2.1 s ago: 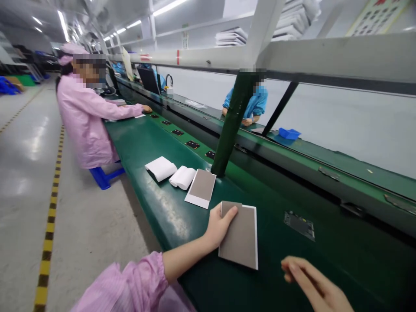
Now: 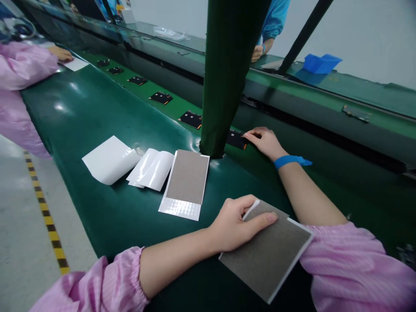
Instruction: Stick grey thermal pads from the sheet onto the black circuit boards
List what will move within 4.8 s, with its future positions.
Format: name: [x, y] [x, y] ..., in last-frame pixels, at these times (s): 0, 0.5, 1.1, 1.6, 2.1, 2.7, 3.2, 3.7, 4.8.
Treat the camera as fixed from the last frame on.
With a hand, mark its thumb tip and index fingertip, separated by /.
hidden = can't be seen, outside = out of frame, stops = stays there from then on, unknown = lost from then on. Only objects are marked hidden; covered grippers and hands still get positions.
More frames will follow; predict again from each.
grey thermal pad sheet: [268, 251] [267, 249] [259, 228] [262, 231] [263, 231] [260, 231] [261, 235] stops
black circuit board: [237, 140] [237, 140] [237, 140] [237, 140] hidden hidden [301, 181] [405, 230] [405, 230]
black circuit board: [191, 120] [191, 120] [191, 120] [191, 120] [191, 120] [191, 120] [191, 120] [191, 120] [281, 173]
left hand: [277, 216]/[262, 221] [277, 216]/[263, 222] [257, 191]/[252, 198] [260, 196]/[256, 202] [262, 198]/[256, 207] [261, 197]/[252, 207] [262, 198]/[258, 204] stops
right hand: [242, 134]/[244, 140] [249, 140]/[250, 144] [271, 177]/[269, 186] [276, 163]/[275, 171] [231, 134]/[231, 139] [245, 136]/[248, 130] [313, 194]/[319, 182] [326, 201]/[328, 180] [282, 184]/[288, 171]

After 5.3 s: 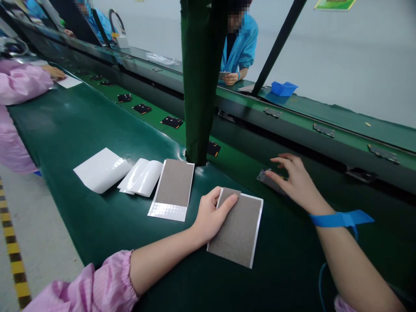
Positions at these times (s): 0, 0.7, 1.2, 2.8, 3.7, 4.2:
grey thermal pad sheet: [236, 227] [237, 227] [235, 227] [237, 222] [227, 217] [229, 219]
black circuit board: [272, 180] [283, 187] [292, 192] hidden hidden hidden
black circuit board: [213, 149] [213, 149] [213, 149] [276, 165] hidden hidden
left hand: [237, 194]/[233, 202] [236, 193]/[232, 201] [237, 194]/[235, 201] [237, 197]/[229, 202] [225, 182]/[218, 190] [220, 179]/[219, 190]
right hand: [267, 171]/[270, 166] [241, 166]/[243, 171] [232, 154]/[232, 158] [256, 161]/[260, 154] [220, 179]/[224, 181] [229, 171]/[231, 178]

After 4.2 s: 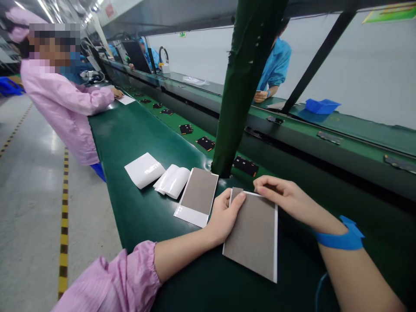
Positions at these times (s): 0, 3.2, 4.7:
grey thermal pad sheet: [252, 234] [251, 223] [251, 229]
right hand: [256, 186]/[256, 194] [248, 194]/[247, 191] [276, 186]/[278, 192]

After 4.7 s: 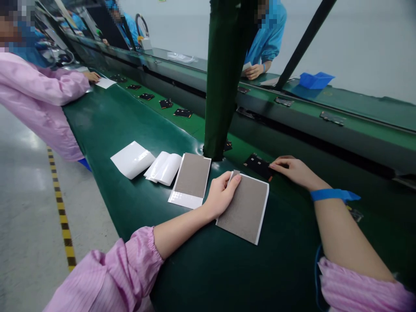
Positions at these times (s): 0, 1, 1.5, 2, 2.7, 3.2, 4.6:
grey thermal pad sheet: [244, 207] [243, 208] [244, 209] [244, 210] [247, 219] [245, 215] [247, 215]
black circuit board: [259, 166] [259, 166] [302, 175] [327, 191] outside stops
left hand: [239, 175]/[232, 188] [240, 175]/[232, 188] [240, 175]/[232, 188] [240, 175]/[231, 188] [250, 184]/[239, 196] stops
right hand: [268, 164]/[270, 170] [297, 175]/[294, 170] [310, 185]/[319, 178] [309, 180]/[324, 172] [249, 178]/[250, 185] [284, 170]/[285, 176] [324, 193]/[323, 197]

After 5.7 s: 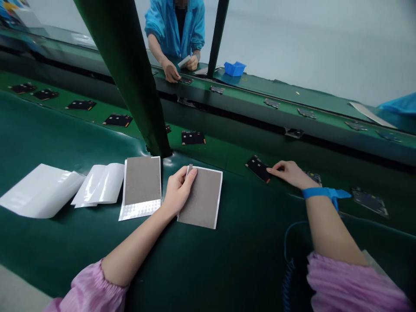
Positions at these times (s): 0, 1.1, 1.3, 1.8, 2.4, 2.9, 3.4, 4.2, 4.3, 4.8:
black circuit board: [259, 168] [274, 167] [298, 180] [298, 180] [298, 180] [298, 180] [298, 180] [298, 180] [298, 180] hidden
black circuit board: [193, 138] [193, 138] [193, 138] [193, 138] [193, 138] [233, 149] [262, 150] [251, 169] stops
left hand: [194, 170]/[190, 182] [195, 169]/[198, 174] [197, 171]/[197, 179] [199, 171]/[200, 180] [200, 171]/[200, 180] [200, 171]/[200, 180] [198, 170]/[199, 178] [200, 172]/[196, 169] [204, 175]/[199, 167] [204, 176]/[200, 181]

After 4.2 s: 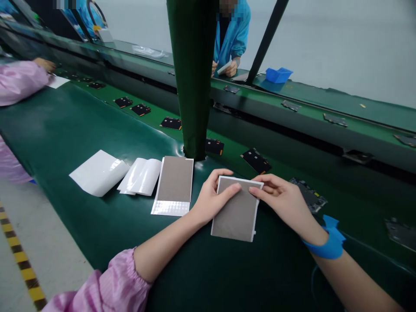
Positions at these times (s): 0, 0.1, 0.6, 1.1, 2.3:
left hand: [238, 185]/[232, 179] [243, 189]/[236, 178] [244, 190]/[236, 194] stops
right hand: [247, 189]/[249, 186] [251, 189]/[252, 184] [255, 192]/[253, 196] [256, 191]/[256, 198] [320, 187]/[321, 192]

